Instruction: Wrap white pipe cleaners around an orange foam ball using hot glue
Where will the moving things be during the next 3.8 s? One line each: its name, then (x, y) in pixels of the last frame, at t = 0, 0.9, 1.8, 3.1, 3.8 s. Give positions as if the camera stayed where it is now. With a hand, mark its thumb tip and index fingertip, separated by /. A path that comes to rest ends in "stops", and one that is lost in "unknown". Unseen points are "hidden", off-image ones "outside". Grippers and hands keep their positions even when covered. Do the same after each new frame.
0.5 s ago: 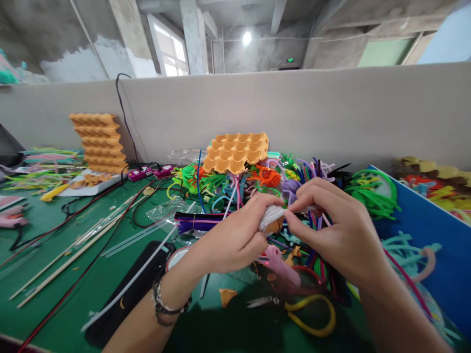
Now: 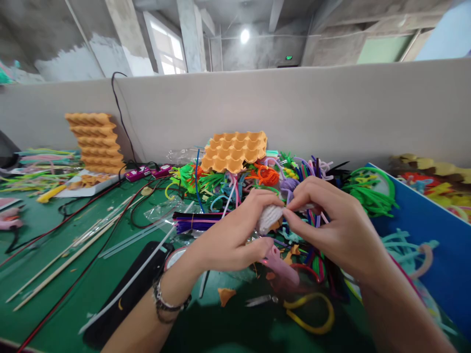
orange foam ball wrapped in white pipe cleaner: (271, 219) (268, 224) (266, 225) (270, 222) (269, 230)
left hand: (269, 236)/(286, 212) (264, 231)/(275, 224) (259, 230)/(258, 207) (264, 216)/(274, 191) (256, 234)/(281, 235)
right hand: (287, 209)/(293, 218) (277, 219)/(277, 222) (291, 213)/(285, 216) (272, 226)/(264, 207) (270, 239)/(259, 218)

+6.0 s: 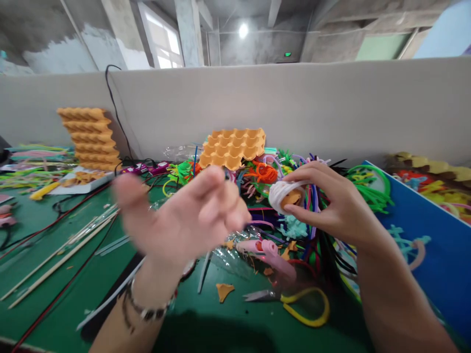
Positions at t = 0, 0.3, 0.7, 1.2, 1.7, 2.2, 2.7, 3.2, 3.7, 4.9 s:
orange foam ball wrapped in white pipe cleaner: (287, 197) (279, 202) (280, 203) (261, 312) (250, 308) (249, 318) (249, 318) (249, 318) (249, 318) hidden
long white pipe cleaner: (205, 267) (205, 267) (206, 213) hidden hidden hidden hidden (391, 318) outside (271, 349)
left hand: (199, 176)/(233, 167) (230, 205)/(225, 206) (223, 185)/(226, 197) (209, 208)/(222, 213) (156, 219)/(179, 215) (159, 251)/(185, 253) outside (154, 274)/(145, 252) (153, 270)/(148, 241) (289, 343)/(296, 328)
right hand: (285, 203)/(285, 187) (276, 207)/(275, 194) (278, 207)/(277, 193) (260, 319)/(246, 295) (248, 313)/(240, 280) (275, 312)/(272, 288) outside (375, 311)/(356, 304) (362, 322)/(339, 308) outside

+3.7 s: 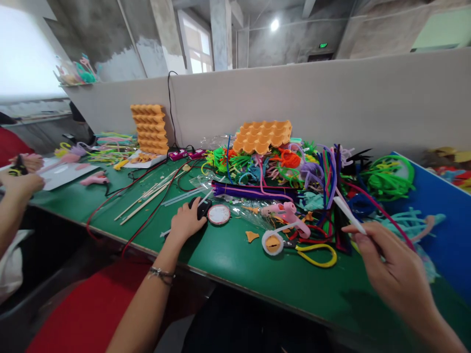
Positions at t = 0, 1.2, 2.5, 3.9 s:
long white pipe cleaner: (357, 224) (292, 227) (301, 228) (293, 230)
left hand: (203, 216)/(197, 198) (302, 245)/(307, 246) (294, 236)/(291, 243) (286, 236)/(287, 243)
right hand: (355, 237)/(339, 231) (323, 258)/(305, 255) (322, 236)/(299, 233) (309, 235)/(292, 231)

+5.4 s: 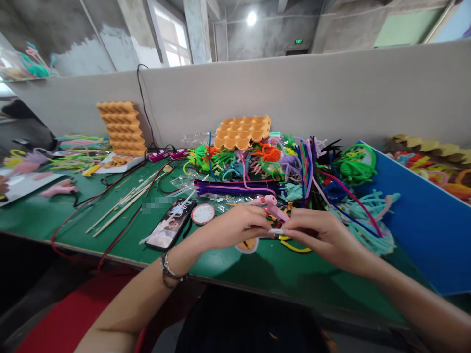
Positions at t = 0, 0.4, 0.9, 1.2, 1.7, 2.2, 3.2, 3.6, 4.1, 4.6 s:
orange foam ball wrapped in white pipe cleaner: (247, 244) (245, 248) (243, 253) (239, 241) (242, 244) (241, 252) (247, 255) (250, 257) (253, 275) (232, 242)
long white pipe cleaner: (280, 232) (313, 251) (278, 226) (276, 224) (278, 224) (346, 219) (357, 224) (363, 227) (358, 220) (353, 215)
left hand: (271, 233)/(269, 241) (270, 232)/(266, 242) (272, 236)/(273, 244) (266, 223)/(263, 231) (269, 224)/(267, 234) (268, 235)/(263, 246) (269, 232)/(266, 233) (276, 235)/(273, 244) (284, 229)/(276, 238) (273, 227)/(271, 235)
right hand: (282, 233)/(280, 240) (276, 213)/(287, 228) (298, 223)/(283, 225) (281, 224)/(289, 238) (287, 226)/(276, 231) (292, 235)/(286, 237) (278, 230)/(278, 246) (296, 228)/(279, 224) (287, 227)/(276, 216) (292, 218)/(281, 225)

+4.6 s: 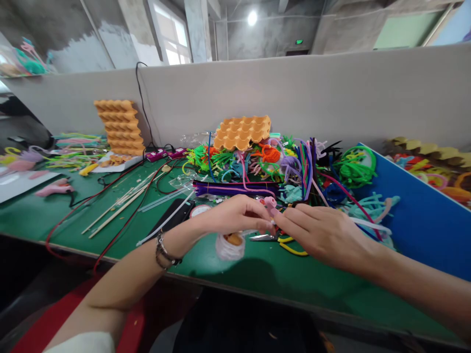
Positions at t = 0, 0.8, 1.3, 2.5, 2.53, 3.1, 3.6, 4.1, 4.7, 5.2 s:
orange foam ball wrapped in white pipe cleaner: (230, 246) (243, 260) (244, 242) (248, 268) (251, 267) (257, 268) (262, 269) (255, 268) (248, 268) (255, 259)
long white pipe cleaner: (355, 221) (365, 220) (385, 250) (378, 236) (376, 235) (283, 222) (284, 228) (285, 234) (360, 224) (286, 229)
left hand: (272, 230)/(270, 239) (273, 230)/(273, 241) (275, 237)/(274, 246) (281, 241)/(277, 256) (278, 240)/(277, 255) (276, 225)/(274, 232) (284, 232)/(275, 245) (277, 228)/(272, 226) (277, 225)/(272, 241) (276, 225)/(269, 226)
right hand: (292, 222)/(280, 229) (289, 223)/(276, 222) (294, 232)/(279, 234) (299, 236)/(286, 230) (300, 237)/(288, 233) (284, 221)/(282, 234) (294, 228)/(286, 228) (280, 226)/(286, 241) (289, 223)/(280, 222) (279, 218)/(285, 238)

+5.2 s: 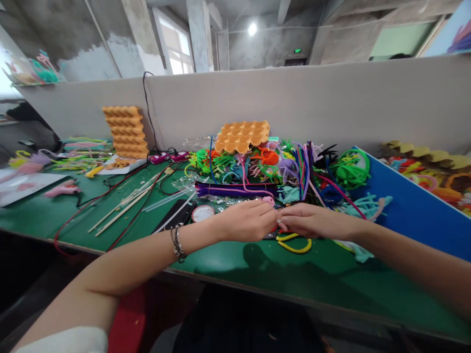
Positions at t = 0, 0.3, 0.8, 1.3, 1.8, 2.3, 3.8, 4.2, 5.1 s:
orange foam ball wrapped in white pipe cleaner: (254, 253) (257, 249) (252, 242) (247, 236) (250, 254) (251, 249) (264, 216) (261, 218) (264, 221)
long white pipe cleaner: (283, 226) (280, 224) (275, 222) (271, 221) (276, 240) (281, 229) (308, 209) (305, 212) (300, 214)
left hand: (274, 221)/(268, 223) (272, 216)/(268, 226) (267, 217)/(262, 221) (264, 224)/(259, 231) (264, 241)/(260, 246) (269, 234)/(264, 237) (263, 227)/(274, 207) (261, 230)/(269, 207) (262, 231)/(269, 217)
right hand: (276, 215)/(283, 234) (281, 212)/(273, 217) (280, 218)/(279, 228) (278, 218)/(273, 225) (285, 241)/(296, 255) (284, 230)/(292, 245) (281, 223)/(279, 222) (282, 235)/(272, 237) (266, 232)/(273, 239)

